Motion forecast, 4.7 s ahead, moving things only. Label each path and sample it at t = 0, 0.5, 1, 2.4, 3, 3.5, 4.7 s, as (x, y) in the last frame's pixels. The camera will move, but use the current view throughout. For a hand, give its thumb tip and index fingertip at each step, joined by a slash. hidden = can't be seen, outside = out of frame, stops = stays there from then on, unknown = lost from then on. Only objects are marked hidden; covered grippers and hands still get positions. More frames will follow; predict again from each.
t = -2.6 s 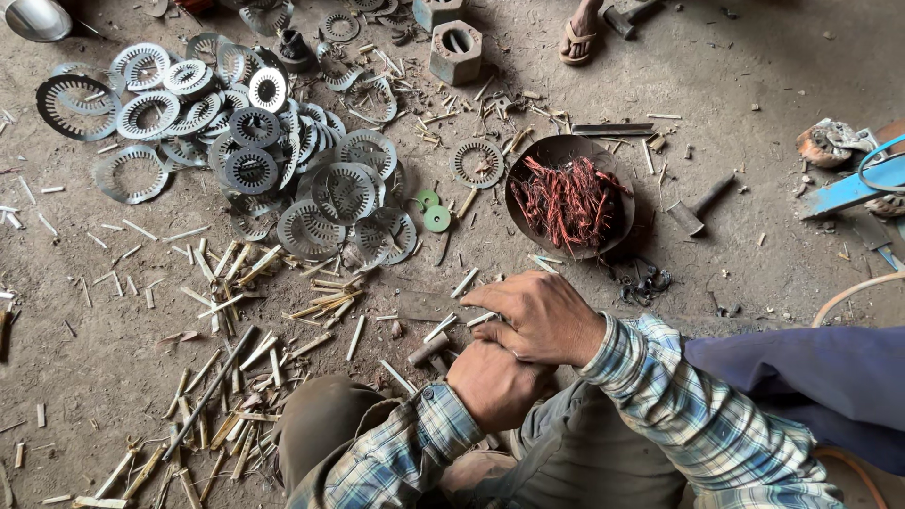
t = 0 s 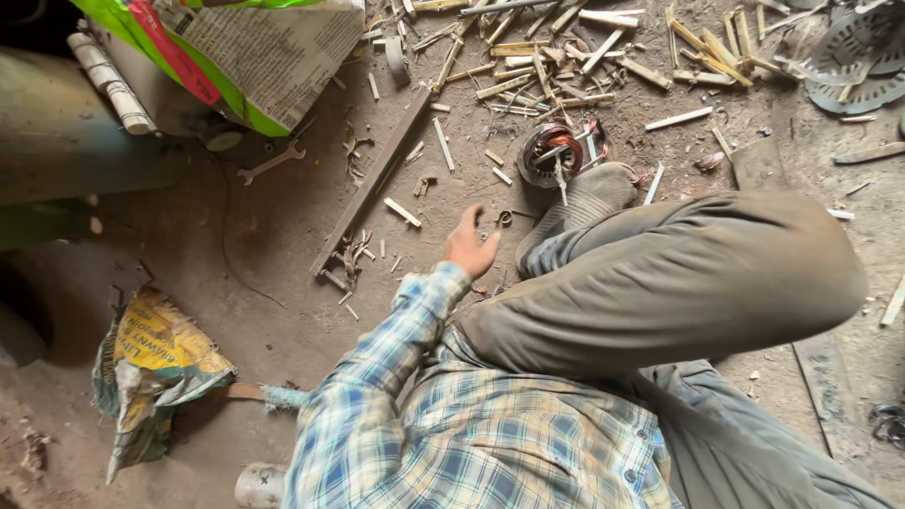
bent copper wire bundle: hidden (571, 135) (609, 131) (717, 166) outside outside outside
left hand: (501, 226)/(480, 194) (561, 136)/(570, 107) (601, 120)/(607, 107) (745, 136)/(741, 117) outside outside (886, 223)/(832, 223)

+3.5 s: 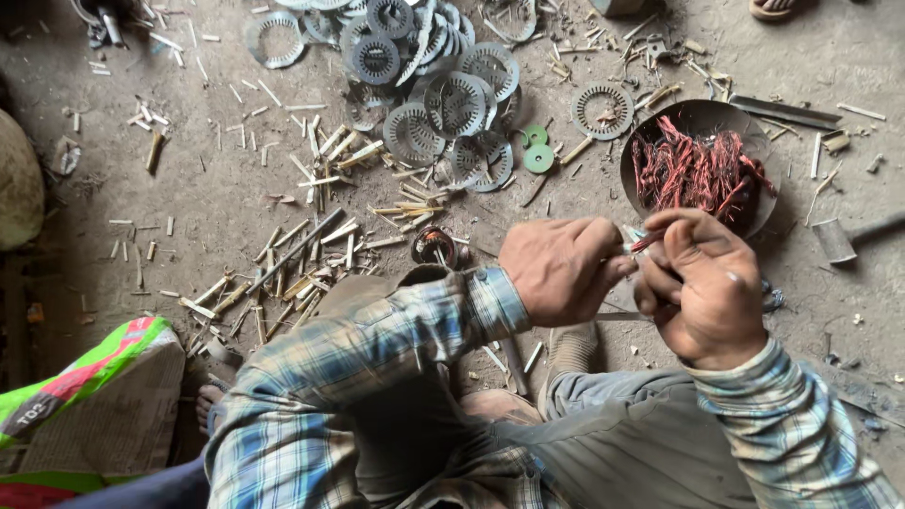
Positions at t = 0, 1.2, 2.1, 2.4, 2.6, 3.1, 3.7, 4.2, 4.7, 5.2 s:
bent copper wire bundle: (651, 239) (867, 323) (684, 198) (650, 293) hidden hidden hidden (737, 254) (768, 204) (717, 261)
left hand: (625, 263)/(605, 247) (489, 248)/(489, 259) (625, 298)/(609, 284) (615, 340)/(593, 360) (624, 297)/(625, 275) (635, 223)/(663, 193) (705, 229)/(735, 189) (625, 333)/(630, 313) (642, 283)/(655, 255) (627, 351)/(627, 343)
right hand: (684, 223)/(655, 225) outside/(879, 290) (757, 204)/(729, 213) (744, 297)/(691, 291) (761, 222)/(720, 224) (722, 202)/(690, 202) (761, 207)/(728, 198) (806, 294)/(779, 276) (824, 229)/(802, 214) (798, 299)/(767, 277)

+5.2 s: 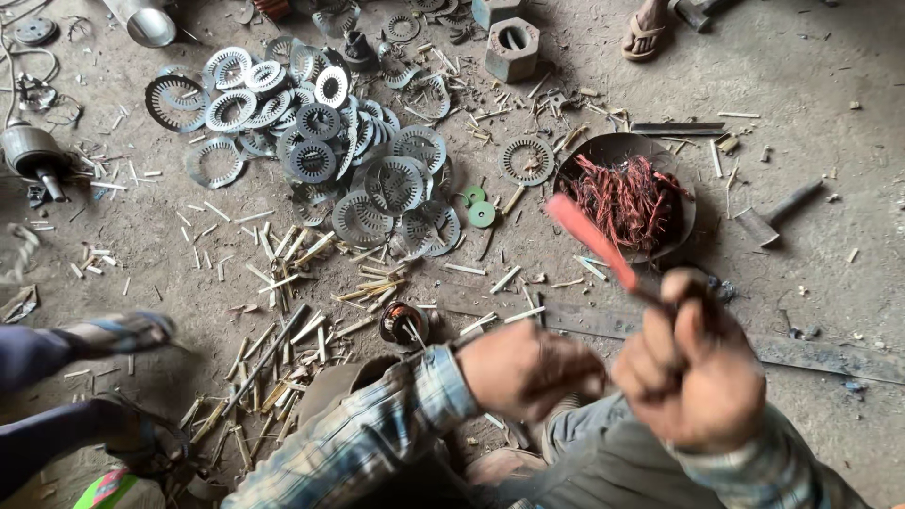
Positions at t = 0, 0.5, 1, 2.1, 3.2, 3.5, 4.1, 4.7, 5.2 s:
bent copper wire bundle: (636, 287) (649, 271) (639, 316) (645, 233) (650, 224) (701, 218) (684, 213) (659, 236) (690, 211)
left hand: (589, 386)/(588, 378) (565, 355)/(582, 325) (576, 406)/(553, 412) (571, 311)/(577, 278) (555, 293)/(563, 281) (401, 168)/(409, 172) (532, 286)/(553, 272) (521, 258)/(527, 250) (552, 301)/(605, 257)
right hand: (706, 307)/(676, 295) (695, 284)/(672, 270) (696, 331)/(663, 313) (677, 225)/(654, 217) (709, 232)/(676, 238) (759, 237)/(727, 233) (754, 226)/(719, 232) (726, 245)/(688, 248) (743, 216)/(710, 220)

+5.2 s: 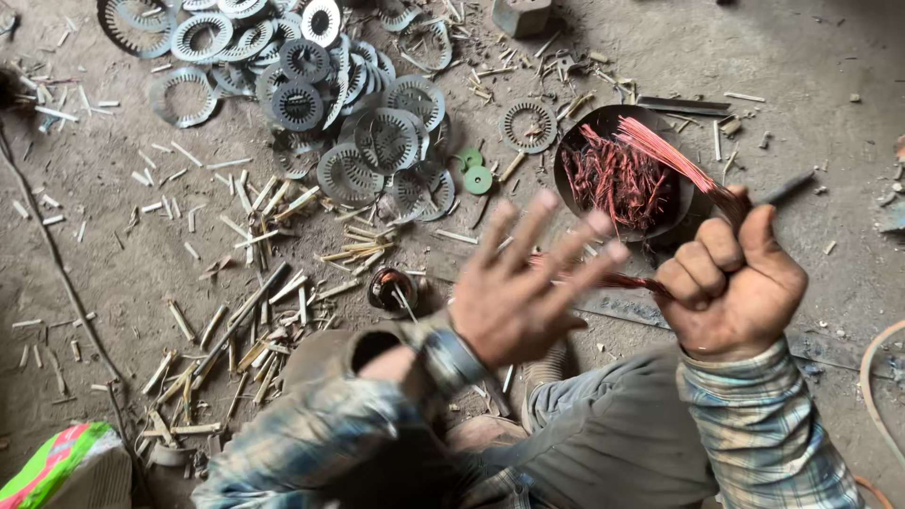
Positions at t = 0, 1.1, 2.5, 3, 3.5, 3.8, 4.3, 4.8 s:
bent copper wire bundle: (718, 195) (608, 259) (535, 374) (560, 352) (550, 325) (543, 320) (547, 362) (594, 281)
left hand: (561, 279)/(630, 238) (550, 254)/(546, 235) (535, 399)/(515, 389) (550, 367)/(531, 397) (518, 323)/(505, 315) (524, 329)/(494, 317) (540, 381)/(516, 399) (521, 312)/(525, 240)
right hand: (774, 205)/(740, 207) (604, 297)/(594, 273) (573, 368)/(561, 350) (582, 363)/(576, 333) (558, 340)/(539, 322) (569, 333)/(550, 313) (584, 358)/(576, 337) (615, 284)/(610, 267)

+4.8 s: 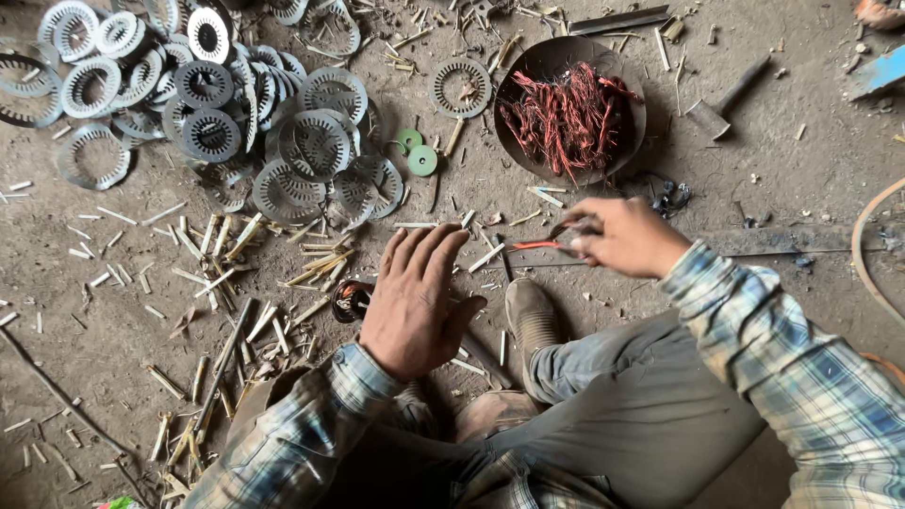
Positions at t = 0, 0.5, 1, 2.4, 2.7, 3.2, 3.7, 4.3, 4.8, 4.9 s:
copper wire bundle with white sleeves: hidden hidden hidden (339, 222) (412, 235) (475, 252) (483, 232) (488, 215) (508, 239) (510, 237)
left hand: (473, 303)/(455, 230) (472, 307)/(456, 236) (379, 209)/(356, 187) (334, 221)/(335, 212) (409, 249)/(413, 243) (466, 266)/(475, 260) (462, 265)/(459, 249) (469, 244)/(468, 235) (503, 246)/(485, 202) (502, 242)/(478, 199)
right hand: (575, 239)/(567, 222) (661, 143)/(684, 113) (604, 173)/(606, 153) (545, 282)/(530, 244) (506, 278)/(496, 224) (524, 282)/(497, 228) (504, 251)/(495, 240) (512, 234)/(504, 229) (514, 256)/(482, 216) (518, 257)/(490, 237)

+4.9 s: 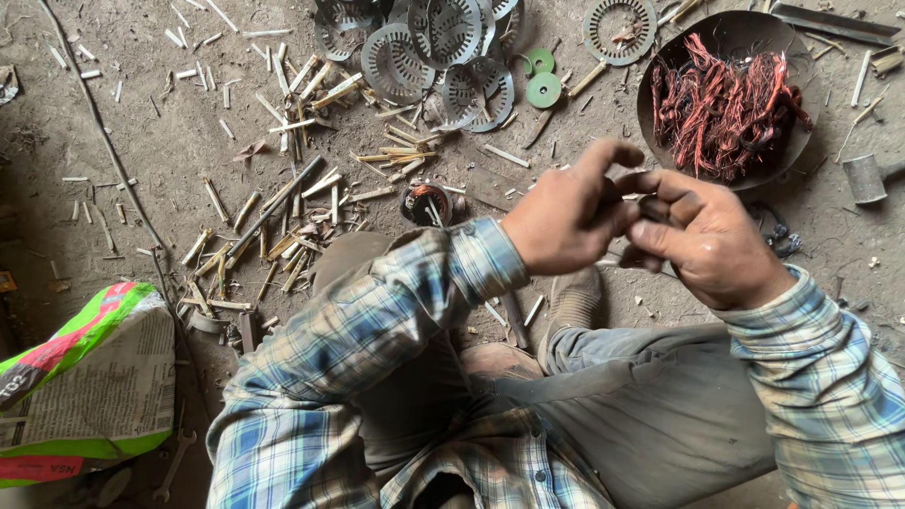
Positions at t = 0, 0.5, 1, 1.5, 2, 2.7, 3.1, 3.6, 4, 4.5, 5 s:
copper wire bundle with white sleeves: (643, 205) (706, 179) (689, 299) (702, 200) (708, 263) (677, 343) (650, 365) (621, 338) (772, 202) (751, 166) (772, 107)
left hand: (636, 206)/(632, 149) (634, 213)/(652, 177) (630, 335)/(606, 354) (618, 251)/(625, 213) (633, 302)/(636, 307) (623, 307)/(614, 342) (634, 382)/(602, 414) (604, 301)/(597, 293) (556, 239)/(531, 242) (655, 260)/(695, 229) (667, 241)/(695, 205)
right hand: (638, 230)/(616, 197) (762, 177)/(725, 177) (694, 318)/(689, 294) (749, 187)/(722, 211) (751, 272)/(708, 269) (712, 356)/(690, 320) (693, 375)/(668, 344) (747, 378)/(679, 318) (880, 188)/(850, 238) (859, 172)/(817, 234) (843, 144)/(804, 154)

